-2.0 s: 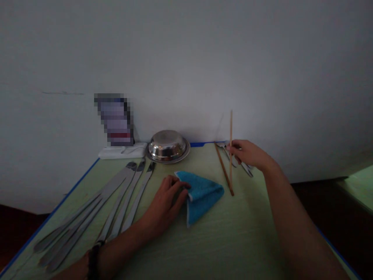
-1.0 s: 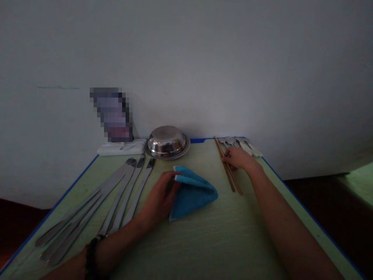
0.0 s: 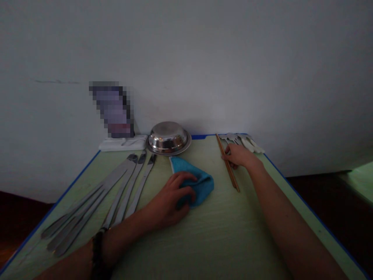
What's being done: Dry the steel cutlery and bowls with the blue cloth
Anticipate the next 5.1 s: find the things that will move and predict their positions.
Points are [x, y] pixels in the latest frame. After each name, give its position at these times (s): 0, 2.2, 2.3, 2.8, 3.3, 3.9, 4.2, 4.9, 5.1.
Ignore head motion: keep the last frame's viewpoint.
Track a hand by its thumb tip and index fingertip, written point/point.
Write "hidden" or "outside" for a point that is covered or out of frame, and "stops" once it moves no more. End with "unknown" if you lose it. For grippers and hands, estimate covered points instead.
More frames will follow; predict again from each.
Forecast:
blue cloth: [195, 181] [197, 183] [197, 183] [197, 183] [197, 183] [192, 191] [182, 195] [179, 189] [179, 189]
left hand: [185, 199]/[194, 200] [193, 224]/[198, 205] [192, 221]/[198, 204] [193, 223]/[198, 204] [194, 211]/[198, 203] [186, 203]/[191, 202] [161, 180]/[157, 181] unknown
right hand: [223, 157]/[225, 155] [225, 158]/[227, 154] [225, 156]/[226, 152] [227, 156]/[223, 150] [217, 152]/[217, 151] [193, 172]/[194, 171] [190, 183]/[184, 172] [189, 181]/[185, 172] [189, 180]/[186, 171]

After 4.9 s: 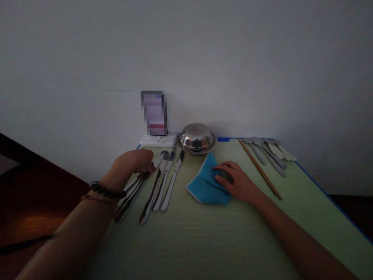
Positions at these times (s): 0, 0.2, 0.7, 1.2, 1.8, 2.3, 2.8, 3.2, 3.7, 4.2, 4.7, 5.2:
blue cloth: [207, 184] [207, 184] [207, 184] [207, 183] [230, 168] [228, 159] [218, 160] [242, 154] [227, 159] [225, 159] [226, 159] [229, 159]
steel table knife: hidden hidden [143, 180] [144, 175] [180, 165] [203, 183] [205, 197] [225, 175] [219, 175] [219, 175] [219, 175] [221, 177]
right hand: [217, 178]/[213, 169] [217, 177]/[213, 169] [218, 177]/[213, 169] [213, 192]/[212, 171] [245, 155]/[244, 151] [247, 163]/[237, 164] [228, 165]/[225, 162] [251, 151]/[247, 151] [238, 156]/[233, 158] [233, 158]/[228, 158] [235, 157]/[230, 157] [239, 154]/[234, 155]

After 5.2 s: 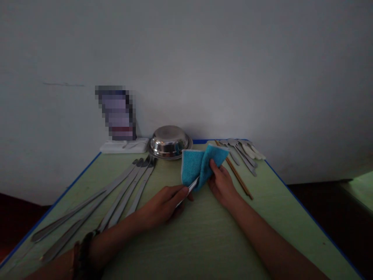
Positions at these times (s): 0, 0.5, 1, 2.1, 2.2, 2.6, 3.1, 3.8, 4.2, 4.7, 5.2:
blue cloth: [202, 165] [202, 164] [202, 164] [228, 158] [227, 159] [220, 159] [196, 173] [214, 163] [200, 165] [250, 144] [182, 179]
steel table knife: [193, 185] [193, 185] [193, 180] [205, 185] [206, 183] [204, 184] [192, 191] [201, 184] [194, 182] [206, 175] [195, 152]
left hand: [189, 189]/[191, 203] [188, 188]/[190, 205] [185, 184]/[189, 194] [193, 196]/[194, 202] [192, 195]/[193, 202] [192, 198]/[191, 206] [193, 199]/[186, 209] [191, 198]/[186, 209] [189, 192]/[184, 203] [182, 186]/[182, 200] [172, 177]/[176, 187]
right hand: [211, 159]/[207, 160] [211, 159]/[207, 160] [215, 157]/[208, 159] [238, 150]/[232, 152] [235, 154]/[228, 156] [231, 152]/[225, 156] [205, 169]/[202, 182] [227, 157]/[220, 166] [211, 161]/[206, 172] [263, 143]/[258, 142] [198, 170]/[196, 163]

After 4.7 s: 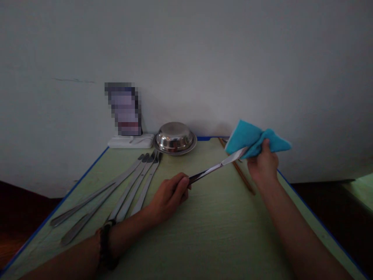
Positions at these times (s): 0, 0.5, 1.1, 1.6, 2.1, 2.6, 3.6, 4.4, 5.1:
blue cloth: [255, 140] [188, 173] [188, 173] [188, 173] [188, 173] [188, 173] [188, 173] [181, 179] [183, 178]
steel table knife: [212, 169] [202, 146] [213, 157] [228, 161] [226, 158] [226, 157] [231, 161] stops
left hand: [188, 179]/[188, 192] [179, 170]/[183, 180] [193, 181]/[193, 187] [194, 185]/[195, 186] [193, 185]/[195, 186] [194, 185]/[196, 185] [192, 187]/[194, 185] [124, 180]/[123, 177] [125, 179]/[114, 183]
right hand: [267, 140]/[262, 138] [203, 164]/[201, 158] [216, 154]/[210, 161] [228, 162]/[228, 165] [228, 164]/[230, 165] [230, 161]/[228, 160] [217, 159]/[214, 158] [194, 178]/[190, 169] [192, 182]/[193, 168]

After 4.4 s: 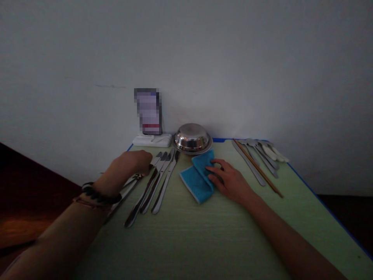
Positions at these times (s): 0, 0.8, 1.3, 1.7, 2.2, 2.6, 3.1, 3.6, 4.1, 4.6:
blue cloth: [199, 177] [201, 176] [208, 176] [226, 168] [226, 165] [223, 168] [222, 167] [229, 165] [229, 166] [229, 171]
steel table knife: [132, 181] [139, 181] [150, 164] [188, 166] [200, 172] [209, 174] [210, 182] [221, 176] [222, 178] [218, 181]
left hand: [146, 174]/[146, 171] [148, 173]/[140, 176] [164, 153]/[160, 159] [196, 155]/[191, 161] [204, 165]/[209, 174] [212, 173]/[210, 181] [215, 177]/[211, 179] [215, 185]/[214, 195] [218, 187]/[211, 200] [216, 187]/[209, 201]
right hand: [211, 177]/[206, 169] [208, 181]/[209, 167] [223, 168]/[221, 167] [242, 163]/[235, 163] [239, 166]/[234, 167] [237, 165]/[236, 167] [221, 167]/[218, 164] [234, 159]/[231, 158] [234, 156]/[229, 157] [237, 160]/[231, 165]

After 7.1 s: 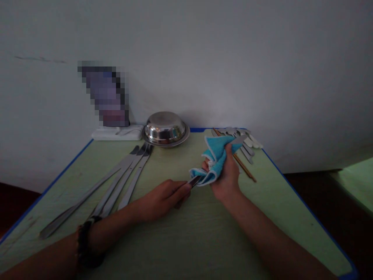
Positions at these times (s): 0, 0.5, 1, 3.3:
blue cloth: [227, 153] [237, 149] [234, 149] [229, 152]
steel table knife: [197, 179] [205, 177] [204, 176] [201, 178]
left hand: [192, 187]/[181, 204] [192, 188]/[181, 205] [192, 188]/[182, 206] [191, 190]/[176, 210]

